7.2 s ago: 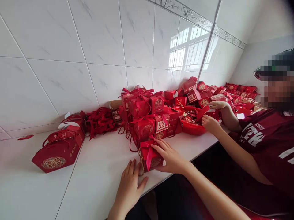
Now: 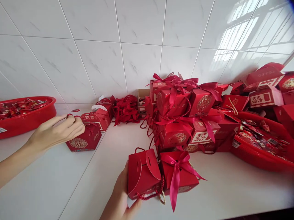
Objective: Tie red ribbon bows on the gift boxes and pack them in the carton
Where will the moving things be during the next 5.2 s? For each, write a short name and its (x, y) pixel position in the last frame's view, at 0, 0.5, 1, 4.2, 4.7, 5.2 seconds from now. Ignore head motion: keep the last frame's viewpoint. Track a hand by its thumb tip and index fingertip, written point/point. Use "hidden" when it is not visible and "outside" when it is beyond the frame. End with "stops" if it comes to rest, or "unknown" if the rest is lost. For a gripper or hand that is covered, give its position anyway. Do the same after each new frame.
red satin ribbon: hidden hidden hidden (181, 206) (165, 209) (159, 210)
left hand: (77, 123)/(81, 114) (137, 183)/(134, 170) (108, 187)/(113, 155) unknown

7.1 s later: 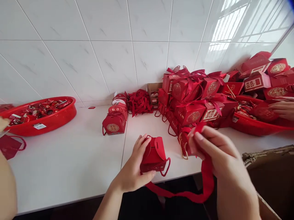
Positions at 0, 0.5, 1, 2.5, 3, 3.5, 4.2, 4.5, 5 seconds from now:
red satin ribbon: (206, 189) (183, 166) (179, 162) (171, 141) (168, 170) (169, 170) (170, 167) (143, 151) (149, 153)
left hand: (152, 168)/(150, 139) (155, 152)/(158, 143) (157, 167)/(161, 142) (147, 147)/(144, 145) (141, 148)/(138, 145) (142, 150)/(138, 146) (145, 151)/(140, 147) (137, 149)/(140, 156) (129, 150)/(127, 148)
right hand: (194, 133)/(192, 142) (165, 142)/(174, 151) (162, 144)/(169, 151) (228, 73)/(219, 91) (150, 142)/(156, 152) (147, 144)/(148, 153) (146, 148)/(153, 158) (147, 147)/(151, 156) (173, 152)/(170, 147)

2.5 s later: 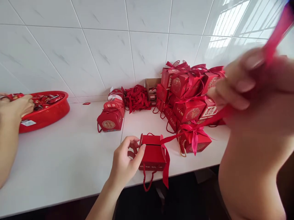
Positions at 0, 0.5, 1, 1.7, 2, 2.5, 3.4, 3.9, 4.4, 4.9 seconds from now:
red satin ribbon: (169, 139) (165, 169) (166, 169) (167, 166) (139, 149) (145, 151) (151, 148) (151, 146) (148, 141) (148, 143)
left hand: (143, 145)/(140, 143) (137, 147)/(133, 143) (138, 149)/(133, 143) (141, 149)/(136, 145) (133, 147)/(136, 154) (124, 148)/(122, 146) (122, 148)/(121, 153) (128, 155)/(126, 151) (128, 150)/(127, 138) (101, 150)/(111, 143)
right hand: (240, 60)/(229, 81) (147, 140)/(153, 150) (143, 142)/(144, 152) (142, 146)/(149, 156) (143, 145)/(147, 155) (171, 150)/(167, 144) (178, 141)/(184, 151) (182, 148)/(183, 140) (170, 156)/(171, 146) (181, 138)/(182, 141)

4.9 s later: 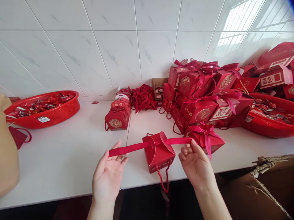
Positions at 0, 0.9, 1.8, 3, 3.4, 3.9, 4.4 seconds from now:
red satin ribbon: (155, 143) (156, 142) (156, 142) (165, 109) (161, 124) (161, 119) (160, 148)
left hand: (109, 148)/(118, 142) (113, 112)/(116, 108) (145, 98)/(149, 98) (165, 120)/(154, 97) (160, 125)/(160, 105) (151, 119)/(150, 110) (117, 142)/(118, 138)
right hand: (191, 139)/(191, 143) (197, 111)/(196, 115) (184, 93)/(179, 104) (170, 108)/(166, 110) (167, 125)/(159, 130) (178, 123)/(165, 118) (218, 149)/(216, 150)

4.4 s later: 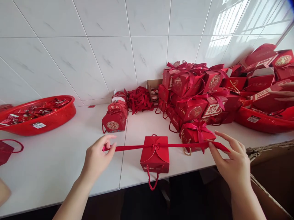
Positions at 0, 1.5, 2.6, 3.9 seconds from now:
left hand: (114, 143)/(115, 139) (152, 148)/(145, 142) (150, 143)/(145, 144) (151, 149)/(151, 150)
right hand: (209, 143)/(207, 144) (175, 144)/(176, 154) (159, 142)/(157, 149) (159, 143)/(161, 142)

